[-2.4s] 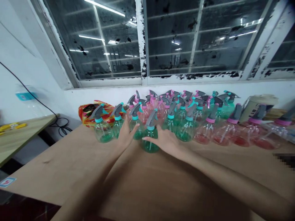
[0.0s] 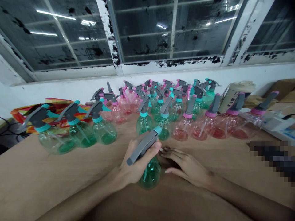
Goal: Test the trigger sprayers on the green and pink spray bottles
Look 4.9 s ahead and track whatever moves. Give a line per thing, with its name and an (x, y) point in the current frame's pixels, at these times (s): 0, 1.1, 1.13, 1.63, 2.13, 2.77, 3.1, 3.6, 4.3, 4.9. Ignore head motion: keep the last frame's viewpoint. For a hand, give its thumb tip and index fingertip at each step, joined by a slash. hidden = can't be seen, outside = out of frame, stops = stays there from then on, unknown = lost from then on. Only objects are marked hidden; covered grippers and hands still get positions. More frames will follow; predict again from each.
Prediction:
green spray bottle: (148, 165) (148, 163) (148, 162) (149, 159) (146, 161) (147, 159) (145, 161) (147, 162) (122, 136) (123, 126)
left hand: (159, 143)/(160, 148) (160, 141)/(161, 142) (159, 141)/(161, 139) (157, 140)/(160, 136) (157, 139)/(160, 141) (158, 140)/(159, 131) (157, 139)/(156, 144) (161, 147)/(157, 132) (126, 127)/(123, 125) (128, 116)/(120, 111)
right hand: (167, 173)/(161, 156) (167, 172)/(162, 157) (167, 172)/(162, 157) (167, 172)/(161, 157) (167, 172)/(161, 157) (167, 172)/(162, 157) (167, 172)/(162, 157) (167, 170)/(162, 157) (142, 136)/(148, 125) (134, 122)/(148, 115)

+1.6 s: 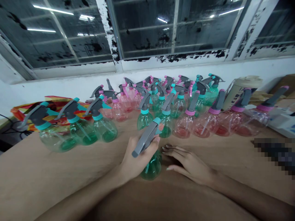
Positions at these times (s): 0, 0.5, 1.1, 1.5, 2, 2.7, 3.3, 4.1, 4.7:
green spray bottle: (150, 157) (148, 159) (148, 157) (147, 159) (148, 159) (123, 134) (124, 123) stops
green spray bottle: (145, 118) (145, 118) (145, 118) (145, 118) (145, 118) (145, 118) (142, 119) (143, 174) (147, 164)
left hand: (158, 138)/(161, 134) (159, 137)/(161, 139) (159, 138)/(160, 129) (158, 137)/(158, 142) (162, 144)/(158, 129) (127, 124)/(124, 123) (129, 114)/(120, 108) (161, 174)/(155, 144) (158, 140)/(160, 143)
right hand: (168, 170)/(162, 155) (169, 170)/(163, 154) (168, 170)/(163, 155) (168, 170)/(163, 155) (168, 168)/(163, 154) (143, 134)/(149, 122) (134, 119)/(148, 112) (130, 196)/(149, 165) (172, 177)/(168, 151)

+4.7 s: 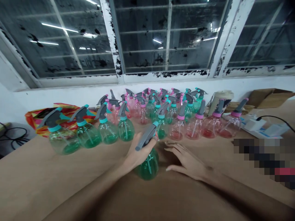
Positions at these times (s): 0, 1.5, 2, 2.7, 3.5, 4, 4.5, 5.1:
green spray bottle: (148, 158) (151, 154) (150, 153) (151, 153) (151, 152) (150, 151) (149, 152) (148, 153)
left hand: (156, 137)/(158, 140) (160, 138)/(163, 130) (159, 136)/(161, 141) (160, 136)/(163, 132) (159, 136)/(161, 130) (157, 133)/(158, 137) unknown
right hand: (168, 171)/(165, 150) (172, 166)/(167, 148) (172, 166)/(167, 147) (173, 166)/(166, 147) (172, 166)/(166, 147) (172, 165)/(166, 147) (172, 165)/(166, 148) (166, 132)/(167, 127)

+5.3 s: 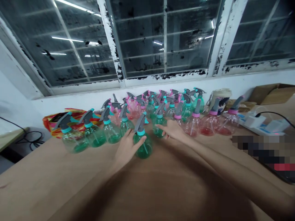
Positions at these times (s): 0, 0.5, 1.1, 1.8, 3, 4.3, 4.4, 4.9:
green spray bottle: (142, 141) (144, 129) (144, 125) stops
green spray bottle: (159, 123) (159, 126) (163, 145) (160, 165) (157, 150) stops
left hand: (145, 137)/(142, 133) (145, 125)/(141, 121) (142, 136)/(138, 125) (165, 152)/(170, 137) (162, 142)/(168, 135) (162, 141)/(168, 130) (162, 140)/(168, 130) (163, 139)/(167, 135)
right hand: (157, 125)/(162, 120) (155, 126)/(162, 125) (156, 147)/(169, 136) (159, 179)/(163, 159) (172, 162)/(167, 147) stops

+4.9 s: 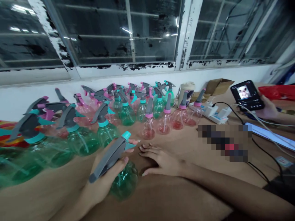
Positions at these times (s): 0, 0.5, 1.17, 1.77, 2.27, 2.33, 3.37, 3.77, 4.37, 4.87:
left hand: (129, 155)/(135, 147) (128, 154)/(131, 143) (128, 157)/(136, 146) (128, 159)/(132, 155) (125, 161)/(134, 149) (125, 162)/(135, 145) (124, 159)/(127, 157) (124, 160)/(133, 140) (125, 158)/(130, 152) (124, 159)/(133, 144)

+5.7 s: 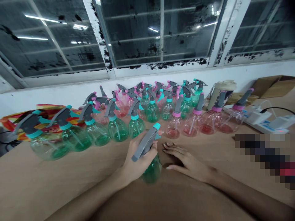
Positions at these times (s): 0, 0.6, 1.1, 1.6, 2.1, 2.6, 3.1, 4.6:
green spray bottle: (150, 161) (154, 129) (155, 121) stops
pink spray bottle: (174, 123) (174, 123) (176, 123) (177, 130) (176, 184) (158, 168) (157, 161) (158, 159)
left hand: (155, 145)/(160, 136) (160, 117)/(157, 110) (163, 112)/(150, 97) (163, 148)/(153, 125) (186, 166)/(183, 148) (162, 152)/(166, 147) (162, 153)/(162, 151) (164, 146)/(167, 146)
right hand: (170, 169)/(163, 150) (178, 146)/(176, 145) (174, 128)/(184, 114) (171, 130)/(180, 120) (157, 195)/(171, 169) (175, 161)/(172, 154) (176, 154)/(171, 146) (178, 156)/(172, 147)

